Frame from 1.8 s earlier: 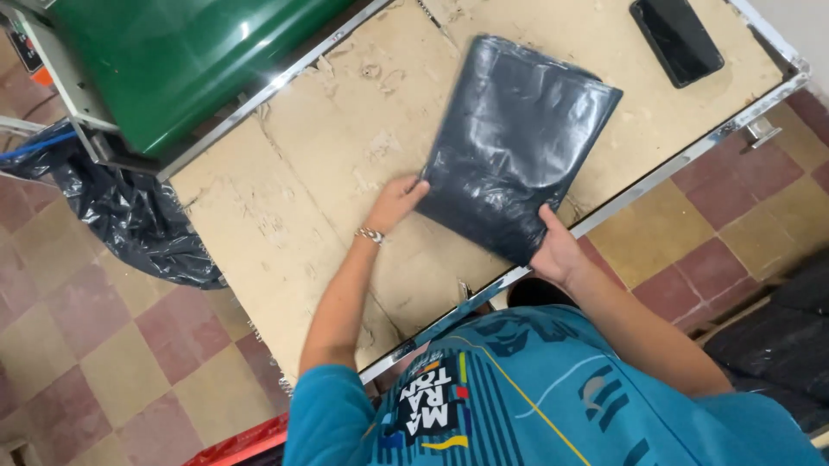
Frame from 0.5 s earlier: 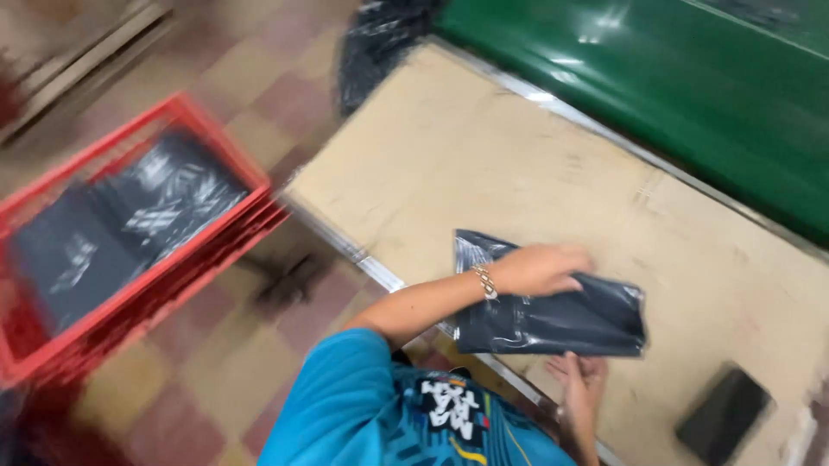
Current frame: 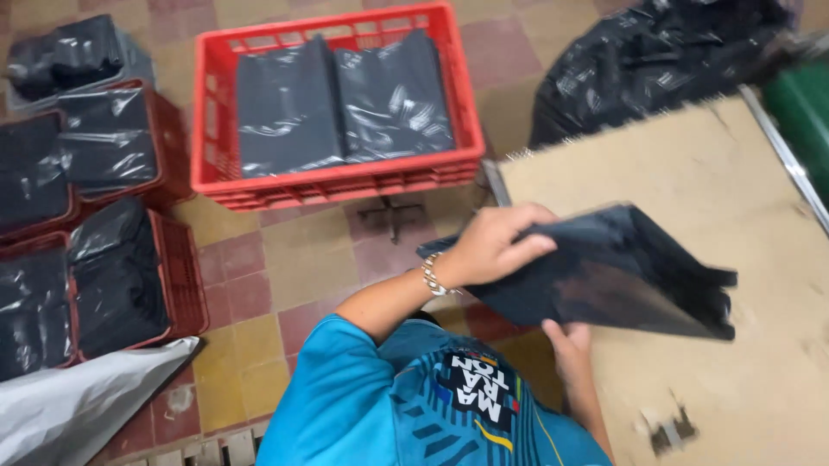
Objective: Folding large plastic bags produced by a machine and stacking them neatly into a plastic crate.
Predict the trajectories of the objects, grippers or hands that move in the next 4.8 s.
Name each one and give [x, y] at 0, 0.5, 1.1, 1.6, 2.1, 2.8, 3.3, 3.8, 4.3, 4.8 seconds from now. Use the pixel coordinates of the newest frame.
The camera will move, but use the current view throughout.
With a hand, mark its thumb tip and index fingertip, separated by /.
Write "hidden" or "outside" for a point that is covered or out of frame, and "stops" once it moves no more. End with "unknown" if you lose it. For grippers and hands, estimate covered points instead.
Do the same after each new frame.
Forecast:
black plastic bag: [596, 274] [275, 42] [263, 70] [243, 69] [257, 82] [290, 80] hidden hidden hidden hidden
left hand: [550, 241]/[556, 226] [224, 16]/[226, 26] [255, 68]/[230, 64] [303, 61]/[263, 53] [304, 62]/[262, 52] [466, 153]/[457, 117] [632, 370]/[650, 344] [645, 370]/[638, 358] [645, 367]/[637, 357] [686, 359]/[672, 355]
right hand: [548, 319]/[558, 304] [352, 132]/[363, 130] [316, 132]/[320, 119] [299, 191]/[284, 165] [312, 177]/[290, 154] [529, 274]/[535, 264] outside outside [737, 427]/[783, 439] [739, 421]/[774, 430]

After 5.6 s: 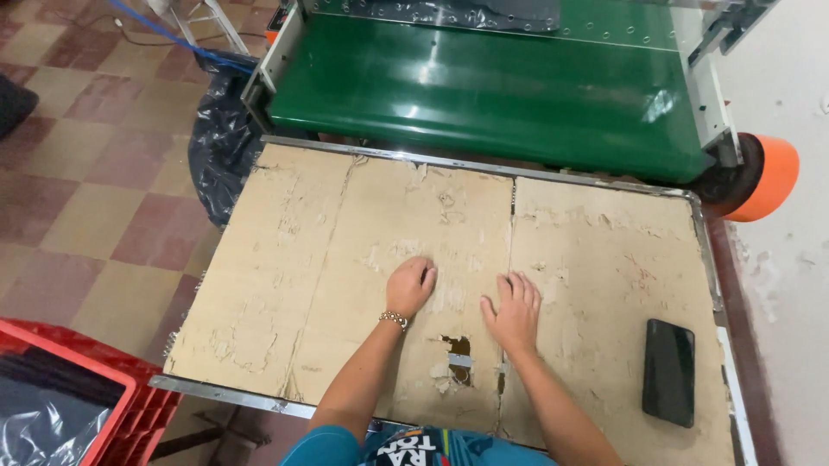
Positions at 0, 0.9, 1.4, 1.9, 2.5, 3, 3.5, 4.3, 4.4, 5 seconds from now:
black plastic bag: [453, 13] [453, 13] [453, 13] [453, 13] [414, 103] [433, 322] outside [310, 286] [292, 291] [237, 304]
left hand: [434, 269]/[430, 271] [434, 270]/[430, 271] [437, 228]/[432, 230] [441, 178]/[439, 182] [387, 166]/[396, 174] [287, 287]/[290, 287] [140, 317]/[140, 314] [247, 329]/[231, 343] [239, 323]/[231, 334] [233, 329]/[221, 338]
right hand: [482, 298]/[499, 278] [481, 298]/[498, 278] [481, 300]/[498, 279] [483, 299]/[500, 279] [486, 301]/[501, 280] [510, 297]/[554, 278] outside/[569, 446] [534, 357]/[553, 349] [547, 352]/[568, 335] [562, 385]/[575, 364]

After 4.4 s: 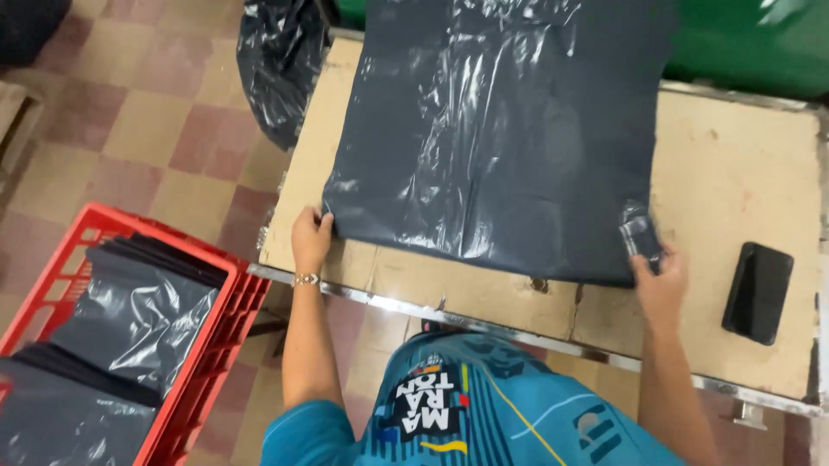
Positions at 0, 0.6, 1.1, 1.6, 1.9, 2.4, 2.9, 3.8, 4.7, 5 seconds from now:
black plastic bag: [499, 129] [498, 151] [495, 151] [509, 152] [513, 146] [514, 140] [523, 146] [483, 186] [478, 183] [470, 195]
left hand: [329, 215]/[322, 225] [326, 219]/[316, 227] [358, 245]/[338, 228] [424, 191]/[414, 156] [446, 138]/[442, 103] [461, 105]/[455, 74] [453, 107]/[449, 77] [458, 112]/[451, 80] [342, 97]/[346, 98] [338, 203]/[340, 207]
right hand: [638, 258]/[662, 243] [659, 286]/[677, 267] [588, 312]/[610, 289] [531, 210]/[559, 184] [532, 158]/[553, 128] [637, 79]/[684, 76] [670, 114]/[686, 118] [560, 133]/[559, 110] [695, 181]/[691, 180] [643, 284]/[642, 279]

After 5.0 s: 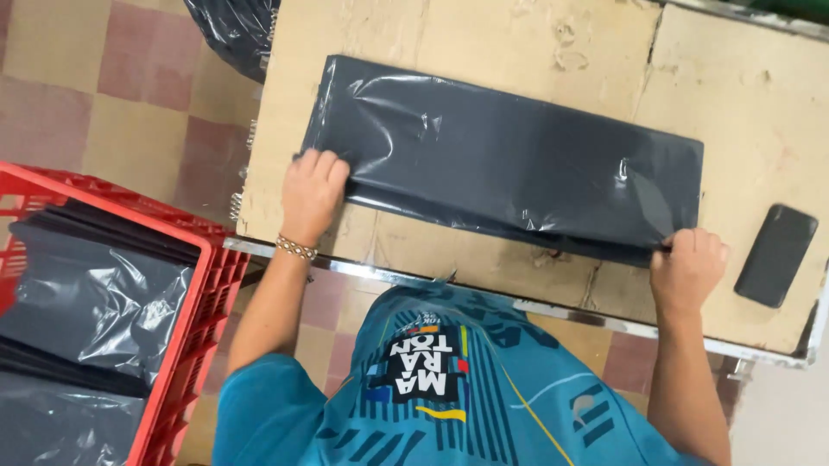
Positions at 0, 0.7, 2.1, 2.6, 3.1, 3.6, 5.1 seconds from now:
black plastic bag: [505, 162] [508, 174] [508, 190] [544, 236] [589, 226] [581, 224] [54, 293]
left hand: [335, 167]/[338, 173] [470, 219]/[465, 173] [400, 238]/[396, 240] [511, 151]/[499, 189] [517, 180]/[494, 182] [609, 163]/[601, 133] outside
right hand: [672, 251]/[674, 247] [500, 219]/[517, 183] [423, 252]/[434, 207] [512, 279]/[505, 280] [548, 288]/[538, 289] [622, 293]/[615, 283] [150, 271]/[121, 247]

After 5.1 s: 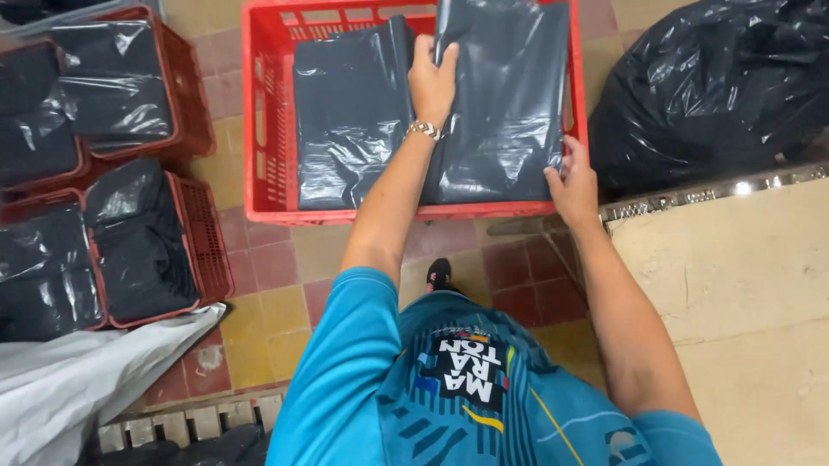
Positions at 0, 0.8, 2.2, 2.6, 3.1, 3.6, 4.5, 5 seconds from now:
black plastic bag: [503, 101] [482, 120] [474, 101] stops
left hand: [453, 47]/[440, 54] [536, 89]/[487, 43] [545, 158]/[524, 124] [689, 390]/[704, 359] [756, 430]/[769, 417] [758, 417]/[756, 405] [768, 420]/[762, 410] [765, 419]/[762, 409]
right hand: [550, 170]/[567, 139] [438, 198]/[476, 145] [594, 346]/[595, 322] [692, 458]/[697, 436] outside outside stops

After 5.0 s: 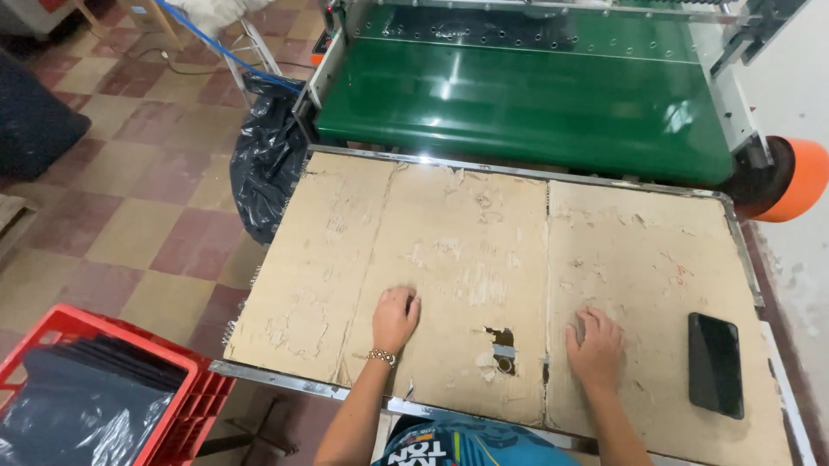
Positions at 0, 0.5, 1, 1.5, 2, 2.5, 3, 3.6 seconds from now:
black plastic bag: [479, 26] [479, 26] [479, 26] [479, 26] [479, 26] [479, 106] [458, 139] [421, 292]
left hand: [417, 299]/[414, 296] [417, 300]/[414, 298] [416, 299]/[414, 296] [428, 265]/[429, 266] [456, 180]/[457, 188] [425, 157]/[437, 159] [413, 202]/[415, 206] [241, 334]/[268, 336]
right hand: [570, 328]/[579, 316] [569, 328]/[580, 315] [570, 325]/[579, 314] [554, 317]/[564, 304] [558, 315]/[569, 302] [557, 317]/[567, 303] [597, 277]/[567, 267] [569, 382]/[590, 374]

